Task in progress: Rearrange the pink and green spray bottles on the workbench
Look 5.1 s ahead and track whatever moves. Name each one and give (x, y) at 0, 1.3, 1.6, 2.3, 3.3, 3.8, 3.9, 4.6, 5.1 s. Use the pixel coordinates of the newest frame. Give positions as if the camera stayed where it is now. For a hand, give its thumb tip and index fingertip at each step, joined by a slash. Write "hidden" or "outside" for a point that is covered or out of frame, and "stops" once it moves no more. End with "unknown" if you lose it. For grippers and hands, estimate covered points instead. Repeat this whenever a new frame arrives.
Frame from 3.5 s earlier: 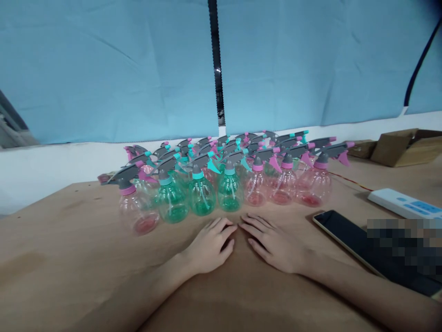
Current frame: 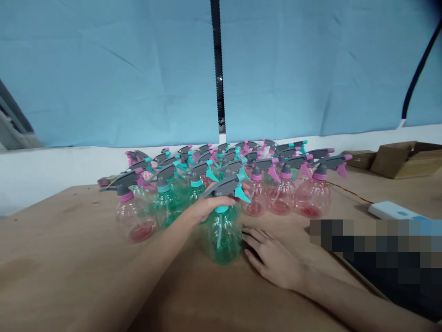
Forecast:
green spray bottle: hidden (224, 225) (224, 225) (226, 228) (226, 228) (234, 231) (236, 231) (247, 235) (267, 211)
right hand: (248, 251)/(236, 238) (251, 252)/(240, 238) (251, 252)/(240, 238) (251, 251)/(239, 239) (251, 251)/(239, 239) (251, 251)/(239, 238) (251, 251)/(239, 239) (242, 260)/(254, 210) (262, 226)/(276, 194)

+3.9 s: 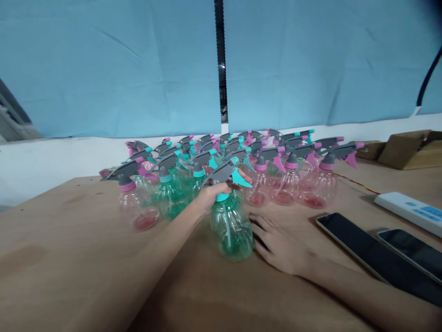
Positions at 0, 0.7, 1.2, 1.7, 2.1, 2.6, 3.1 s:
green spray bottle: (242, 222) (256, 229) (273, 202) (265, 190) (261, 184) (256, 182) (256, 182)
right hand: (254, 240)/(242, 228) (245, 248)/(258, 200) (265, 216)/(280, 184) (258, 203)/(276, 179) (255, 196)/(274, 174) (264, 212)/(266, 188) (249, 248)/(239, 225)

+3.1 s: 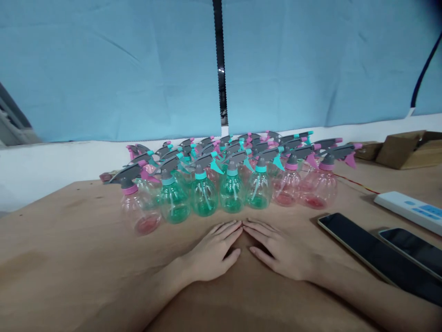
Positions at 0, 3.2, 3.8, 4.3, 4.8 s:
green spray bottle: hidden (280, 151) (240, 225) (243, 224) (244, 220)
left hand: (240, 251)/(244, 227) (221, 228)/(227, 211) (225, 233)/(225, 214) (238, 225)/(240, 190) (262, 208)/(267, 183)
right hand: (252, 250)/(242, 227) (339, 104)/(322, 102) (266, 181)/(249, 177) (268, 238)/(257, 210) (264, 245)/(249, 227)

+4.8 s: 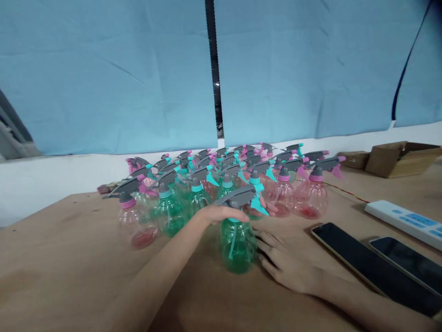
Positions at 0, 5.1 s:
green spray bottle: (238, 233) (293, 209)
left hand: (254, 221)/(259, 197) (235, 265)/(245, 253)
right hand: (260, 258)/(245, 240) (287, 223)/(296, 186)

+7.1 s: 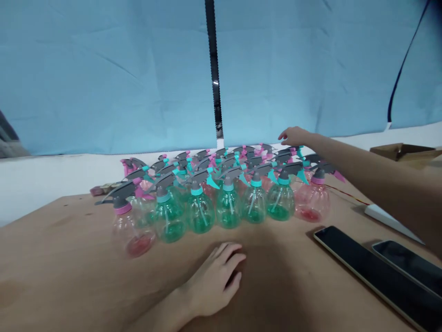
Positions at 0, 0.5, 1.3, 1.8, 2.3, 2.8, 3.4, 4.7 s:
pink spray bottle: (132, 223) (132, 223) (132, 223) (132, 223) (132, 223) (132, 223) (132, 223) (118, 241)
left hand: (239, 275)/(249, 261) (238, 275)/(250, 261) (239, 277)/(249, 255) (240, 279)/(240, 245) (231, 277)/(236, 250) (232, 277)/(237, 250) (231, 277)/(237, 251) (127, 219)/(121, 221)
right hand: (281, 144)/(279, 142) (277, 154)/(274, 152) (259, 227)/(244, 203) (246, 284)/(234, 251) (248, 281)/(234, 255) unknown

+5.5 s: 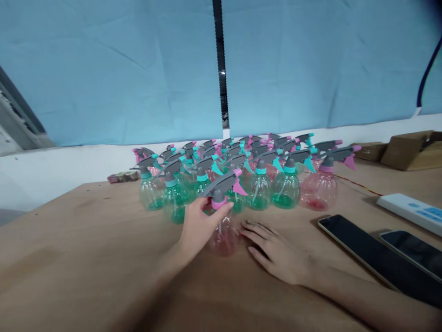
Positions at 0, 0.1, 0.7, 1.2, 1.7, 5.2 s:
left hand: (231, 204)/(225, 202) (231, 205)/(225, 201) (234, 204)/(246, 183) (226, 196)/(237, 189) (232, 198)/(242, 185) unknown

